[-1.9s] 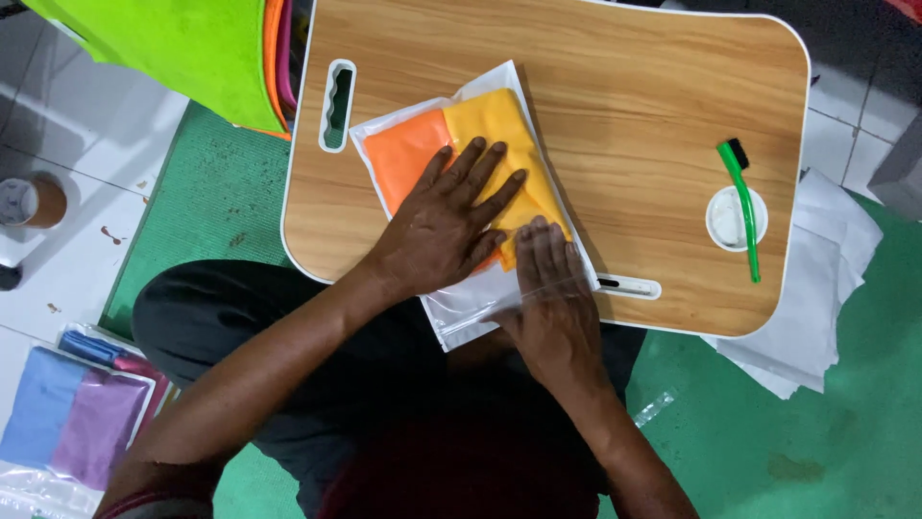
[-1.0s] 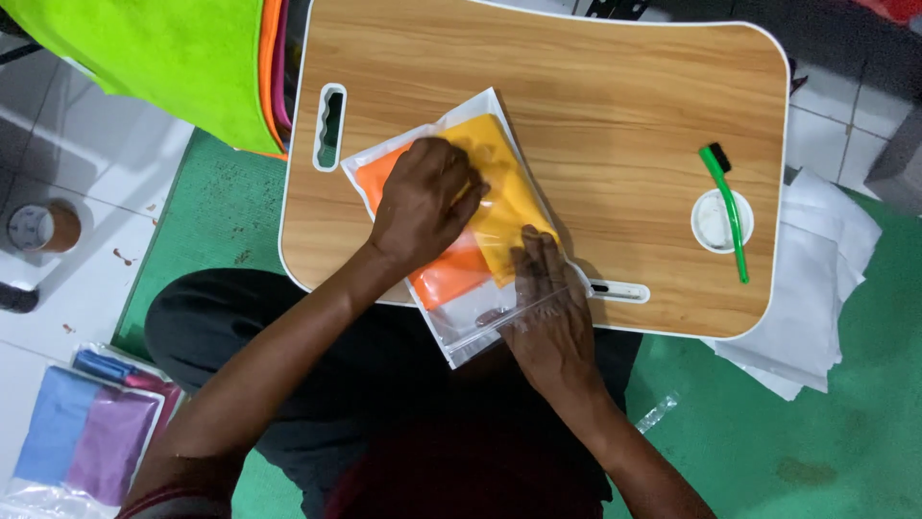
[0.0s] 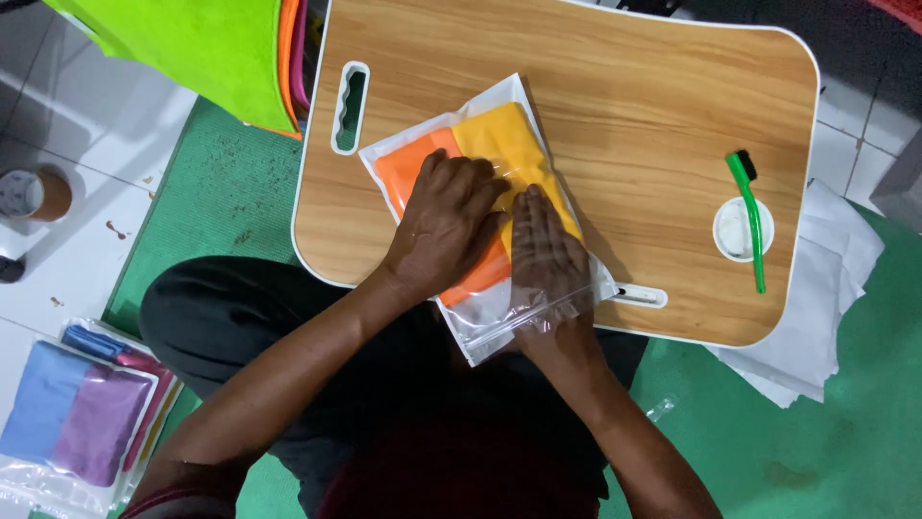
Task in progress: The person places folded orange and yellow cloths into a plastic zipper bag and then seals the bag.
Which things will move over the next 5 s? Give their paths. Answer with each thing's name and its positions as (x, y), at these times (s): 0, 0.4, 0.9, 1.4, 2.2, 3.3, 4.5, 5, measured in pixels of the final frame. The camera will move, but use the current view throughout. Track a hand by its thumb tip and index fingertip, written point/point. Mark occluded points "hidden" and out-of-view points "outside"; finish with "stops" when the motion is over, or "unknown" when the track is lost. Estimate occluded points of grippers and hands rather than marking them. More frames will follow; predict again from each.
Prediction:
plastic zipper bag with orange and yellow cloths: (487, 216) (489, 217) (491, 219) (514, 229) (575, 201) outside (550, 146) (546, 157)
left hand: (510, 210)/(508, 186) (497, 209)/(512, 150) (505, 202)/(516, 138) (532, 149)/(535, 120) (458, 206)/(456, 114) (521, 85)/(494, 51) (483, 245)/(438, 174) (469, 249)/(454, 196)
right hand: (516, 247)/(513, 196) (516, 243)/(520, 191) (519, 243)/(526, 191) (591, 357)/(582, 327) (732, 207)/(757, 191) (729, 98)/outside (595, 143)/(624, 134) (587, 154)/(628, 140)

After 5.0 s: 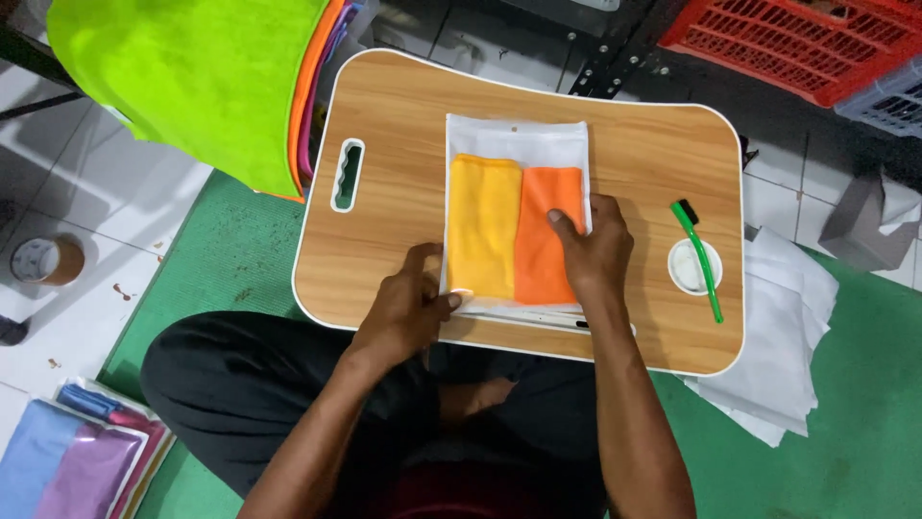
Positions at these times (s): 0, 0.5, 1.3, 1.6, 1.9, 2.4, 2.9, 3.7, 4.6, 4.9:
plastic zipper bag with orange and yellow cloths: (517, 216) (520, 208) (515, 208) (513, 221) (517, 221) (650, 169) (615, 243) (603, 160) (569, 51) (576, 48)
left hand: (454, 297)/(439, 252) (529, 236)/(515, 182) (519, 240)/(510, 185) (493, 191)/(483, 157) (455, 136)/(433, 122) (465, 162)/(451, 149) (433, 203)/(420, 171) (513, 7)/(511, 7) outside outside
right hand: (552, 212)/(587, 200) (531, 222)/(552, 173) (524, 222)/(533, 181) (554, 205)/(555, 178) (563, 143)/(577, 136) (864, 173)/(882, 181) (816, 220)/(838, 238) (795, 48)/(780, 49) outside outside

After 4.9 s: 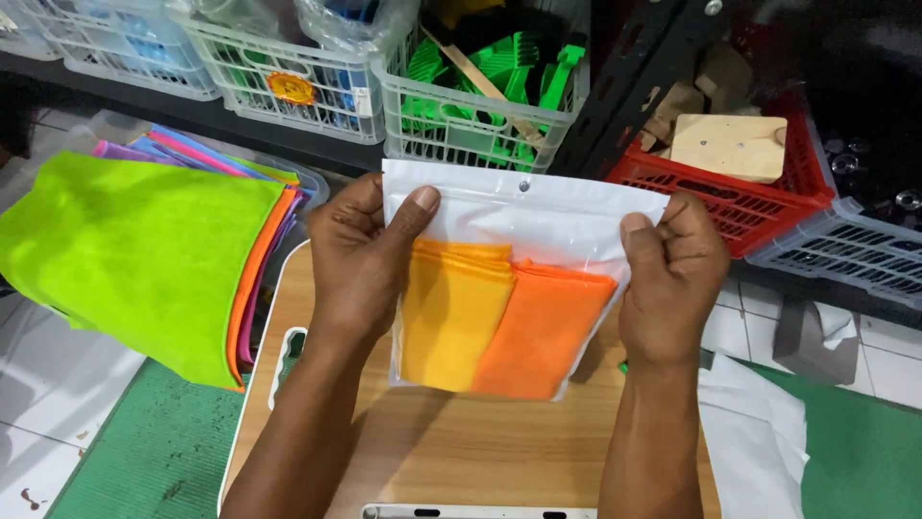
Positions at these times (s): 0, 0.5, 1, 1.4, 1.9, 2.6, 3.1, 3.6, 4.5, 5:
plastic zipper bag with orange and yellow cloths: (507, 288) (512, 293) (514, 294) (512, 288) (506, 282) (512, 290) (521, 300) (527, 307) (530, 315) (531, 326)
left hand: (426, 193)/(426, 185) (436, 203)/(438, 193) (440, 198)/(444, 192) (445, 193)/(448, 193) (453, 216)/(459, 206) (463, 222)/(466, 222) (478, 235)/(479, 238) (489, 241)/(487, 252) (501, 256)/(503, 256) (511, 266)/(509, 274)
right hand: (638, 223)/(635, 224) (616, 236)/(620, 227) (614, 232)/(623, 230) (594, 237)/(611, 220) (602, 248)/(643, 183) (585, 262)/(599, 240) (577, 275)/(587, 260) (570, 275)/(585, 252) (571, 293)/(583, 265) (564, 295)/(578, 274)

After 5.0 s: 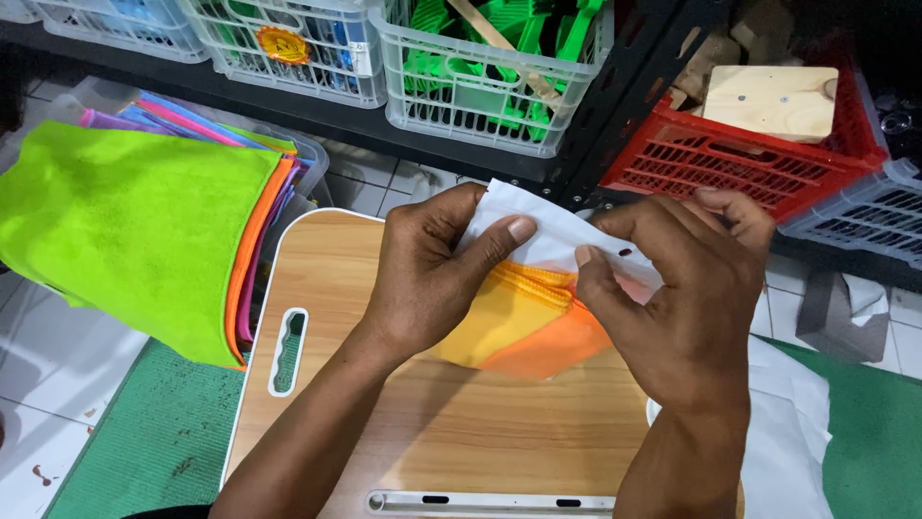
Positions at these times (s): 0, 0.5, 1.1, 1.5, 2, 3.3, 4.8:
plastic zipper bag with orange and yellow cloths: (545, 296) (544, 304) (545, 310) (544, 312) (542, 310) (549, 283) (518, 247)
left hand: (523, 229)/(521, 239) (535, 238)/(529, 251) (546, 243)/(541, 255) (539, 250)/(541, 248) (519, 239)/(529, 256) (496, 220)/(497, 222) (391, 148)/(402, 133)
right hand: (582, 261)/(598, 238) (580, 256)/(592, 242) (575, 254)/(588, 245) (575, 255)/(588, 237) (570, 258)/(588, 235) (596, 251)/(625, 256) (701, 166)/(771, 79)

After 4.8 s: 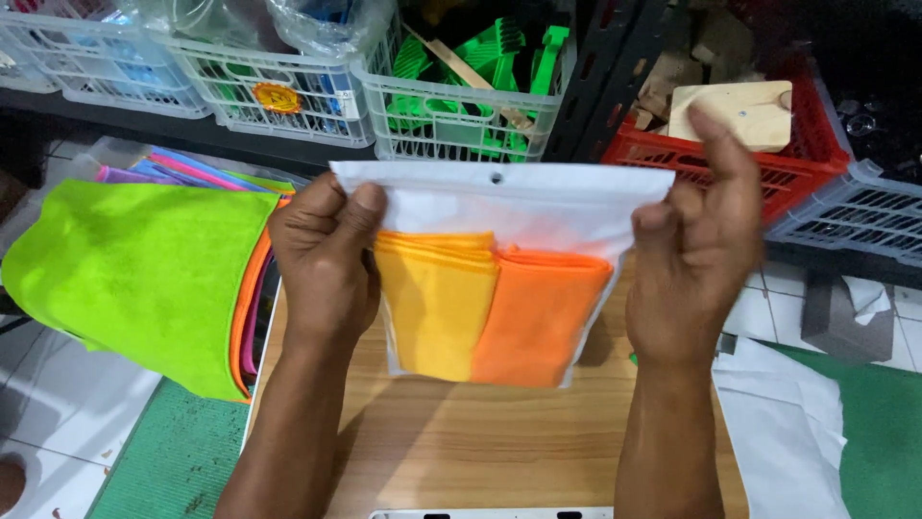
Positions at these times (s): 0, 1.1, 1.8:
plastic zipper bag with orange and yellow cloths: (493, 278) (417, 245) (489, 395)
left hand: (376, 194)/(386, 180) (263, 281)/(260, 290) (387, 428)/(381, 450)
right hand: (646, 198)/(707, 116) (579, 262)/(517, 230) (593, 416)/(584, 384)

